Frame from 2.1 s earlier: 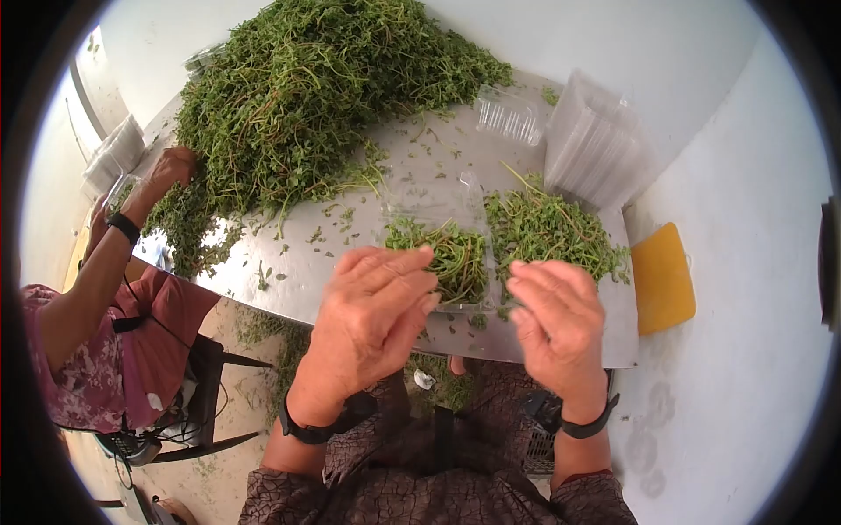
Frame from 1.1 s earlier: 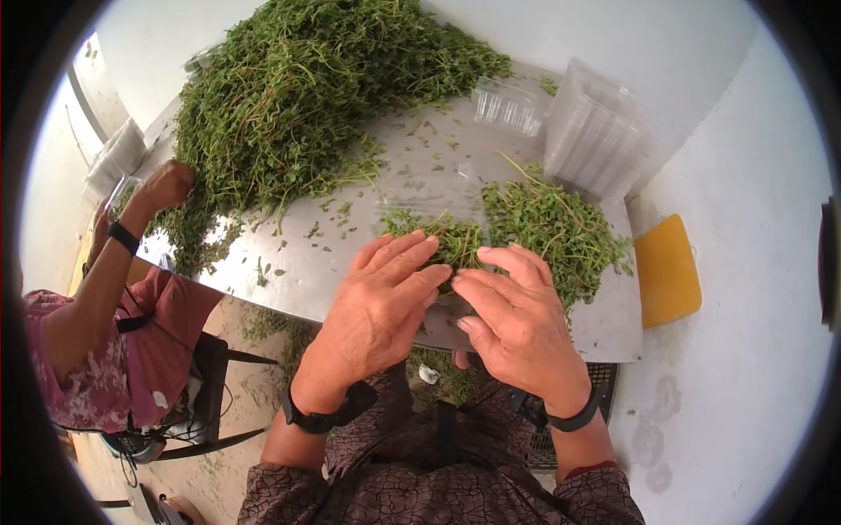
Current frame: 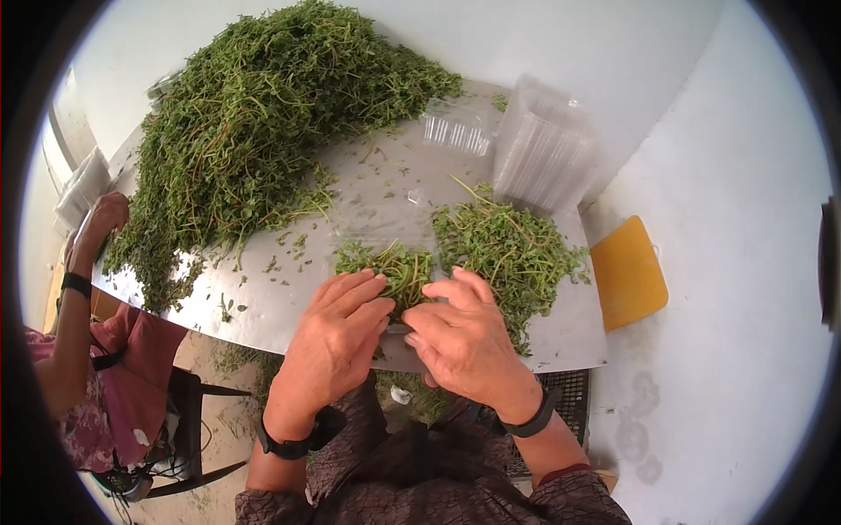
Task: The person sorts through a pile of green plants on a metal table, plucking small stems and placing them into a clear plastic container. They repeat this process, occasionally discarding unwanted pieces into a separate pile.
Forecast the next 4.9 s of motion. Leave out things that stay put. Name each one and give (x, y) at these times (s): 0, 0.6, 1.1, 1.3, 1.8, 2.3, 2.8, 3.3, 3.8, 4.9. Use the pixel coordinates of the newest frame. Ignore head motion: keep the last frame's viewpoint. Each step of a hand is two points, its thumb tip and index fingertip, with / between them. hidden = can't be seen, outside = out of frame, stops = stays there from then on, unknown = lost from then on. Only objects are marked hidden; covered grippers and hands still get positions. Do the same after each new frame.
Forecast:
leafy green sprig: hidden hidden hidden (512, 242) (566, 193) (597, 209) (472, 382) (435, 407) (449, 311) hidden
left hand: (374, 325)/(388, 304) (384, 321)/(391, 295) (385, 322)/(392, 297) (385, 322)/(392, 298) (385, 322)/(392, 298) (406, 333)/(416, 293) (444, 403)/(449, 388) (394, 403)/(395, 400) (360, 377)/(365, 371) (363, 385)/(366, 376)
right hand: (414, 338)/(412, 322) (514, 254)/(511, 239) (495, 254)/(500, 255) (507, 245)/(510, 244) (565, 193)/(556, 190) (598, 209)/(589, 200) (476, 380)/(465, 372) (442, 405)/(433, 399) (449, 313)/(447, 305) (424, 331)/(411, 312)

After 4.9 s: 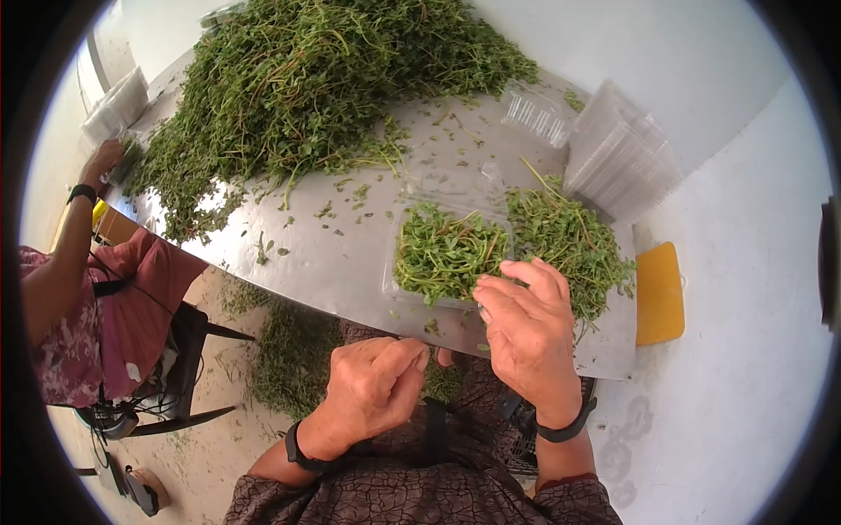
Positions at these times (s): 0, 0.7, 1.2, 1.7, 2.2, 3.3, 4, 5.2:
bare green stem piece: hidden hidden (407, 433) (399, 425) (437, 435) (491, 395) hidden hidden
left hand: (413, 359)/(421, 351) (413, 366)/(420, 353) (418, 361)/(428, 354) (401, 339)/(424, 341) (435, 347)/(459, 353) (460, 406)/(472, 396) (455, 391)/(460, 396) (415, 330)/(432, 292)
right hand: (489, 312)/(485, 290) (537, 315)/(540, 290) (522, 318)/(521, 293) (481, 366)/(490, 333) (437, 422)/(435, 404) (476, 404)/(482, 383) (476, 466)/(487, 470) (515, 254)/(513, 240)

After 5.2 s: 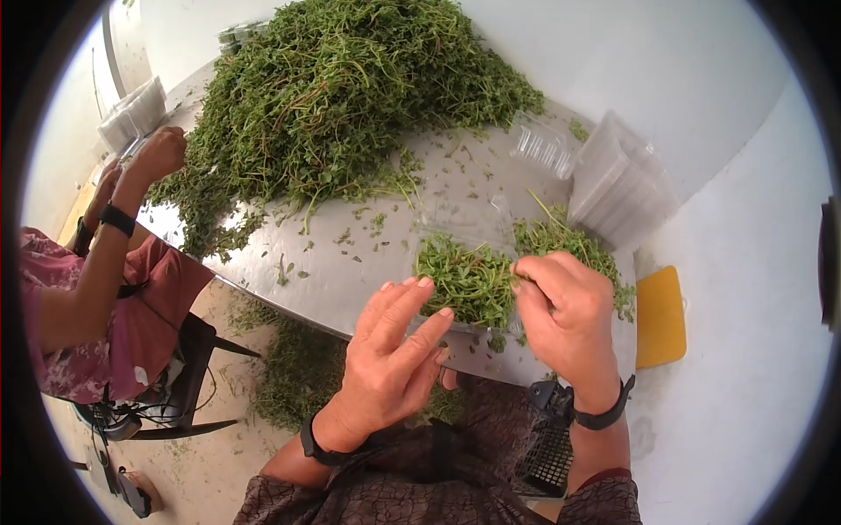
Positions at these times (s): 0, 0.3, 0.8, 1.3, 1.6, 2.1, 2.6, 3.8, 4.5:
long-stemmed leafy green sprig: hidden hidden hidden hidden hidden hidden (583, 335) (627, 305) (567, 354)
left hand: (429, 351)/(446, 316) (436, 345)/(449, 312) (436, 346)/(451, 312) (434, 346)/(445, 305) (410, 363)/(424, 337) (433, 406)/(444, 391) (443, 408)/(451, 396) (513, 392)/(523, 366) (541, 366)/(559, 364)
right hand: (522, 283)/(520, 270) (491, 262)/(490, 246) (499, 259)/(489, 239) (508, 264)/(500, 245) (581, 287)/(583, 264) (575, 358)/(585, 340) (592, 342)/(591, 337) (634, 322)/(629, 319) (531, 391)/(539, 377)

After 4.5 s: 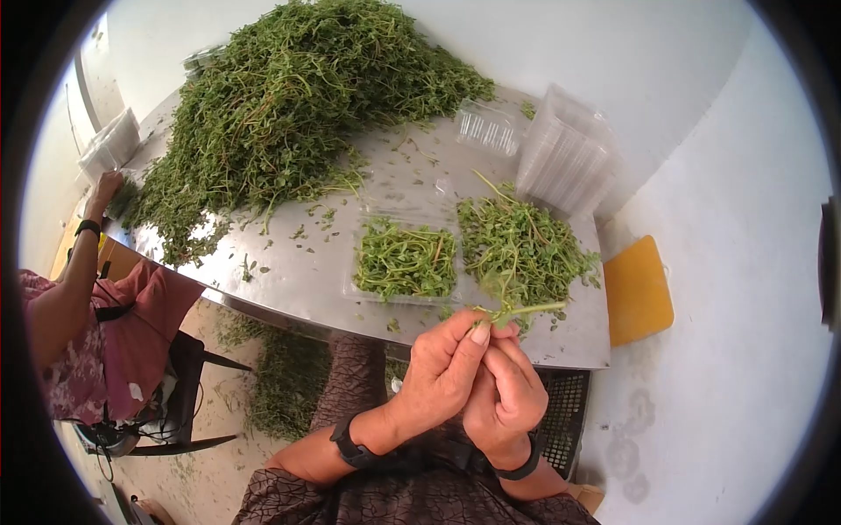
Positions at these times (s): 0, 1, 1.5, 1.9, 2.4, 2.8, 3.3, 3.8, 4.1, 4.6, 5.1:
long-stemmed leafy green sprig: (510, 314) (505, 345) (540, 326) (524, 340) (492, 361) (492, 356) (530, 404) (530, 352) (520, 342) hidden hidden
left hand: (481, 327)/(505, 327) (479, 356)/(494, 334) (495, 397)/(508, 381) (453, 331)/(471, 327) (471, 370)/(483, 353) (459, 358)/(470, 348) (436, 325)/(447, 325) (410, 230)/(428, 211) (401, 237)/(418, 202) (334, 271)/(336, 246) (354, 301)/(348, 268)
right hand: (478, 356)/(482, 339) (515, 344)/(513, 326) (550, 330)/(549, 316) (536, 334)/(524, 329) (503, 350)/(496, 345) (499, 358)/(500, 347) (530, 393)/(528, 384) (536, 350)/(529, 345) (524, 340)/(523, 335) (526, 296)/(529, 273) (523, 307)/(525, 281)

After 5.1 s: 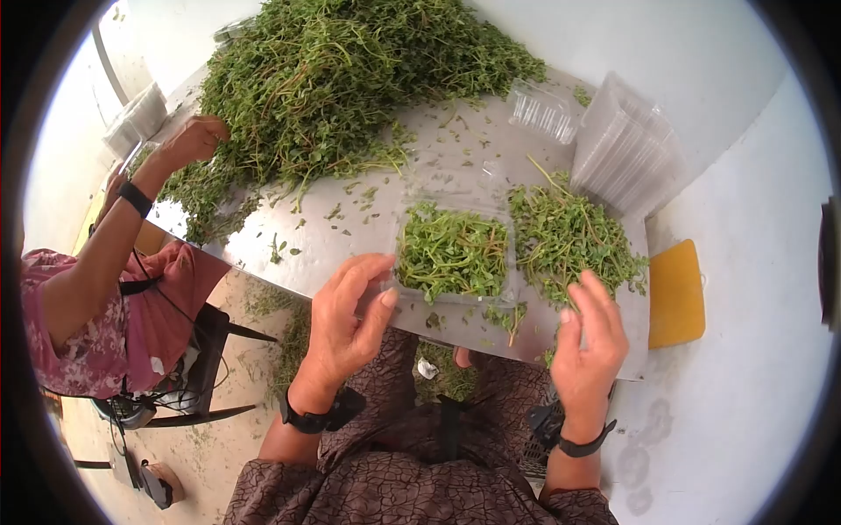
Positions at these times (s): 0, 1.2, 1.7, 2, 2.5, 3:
clear plastic clamshell container of greens: (453, 243) (436, 255) (442, 251) (431, 262) stops
left hand: (392, 294)/(388, 258) (322, 258)/(321, 233) (348, 230)/(356, 215) (352, 260)/(355, 229) (367, 295)/(359, 256) (373, 303)/(359, 261)
right hand: (572, 314)/(578, 287) (479, 341)/(480, 303) (480, 329)/(476, 299) (505, 317)/(493, 295) (451, 323)/(459, 271) (444, 321)/(452, 270)

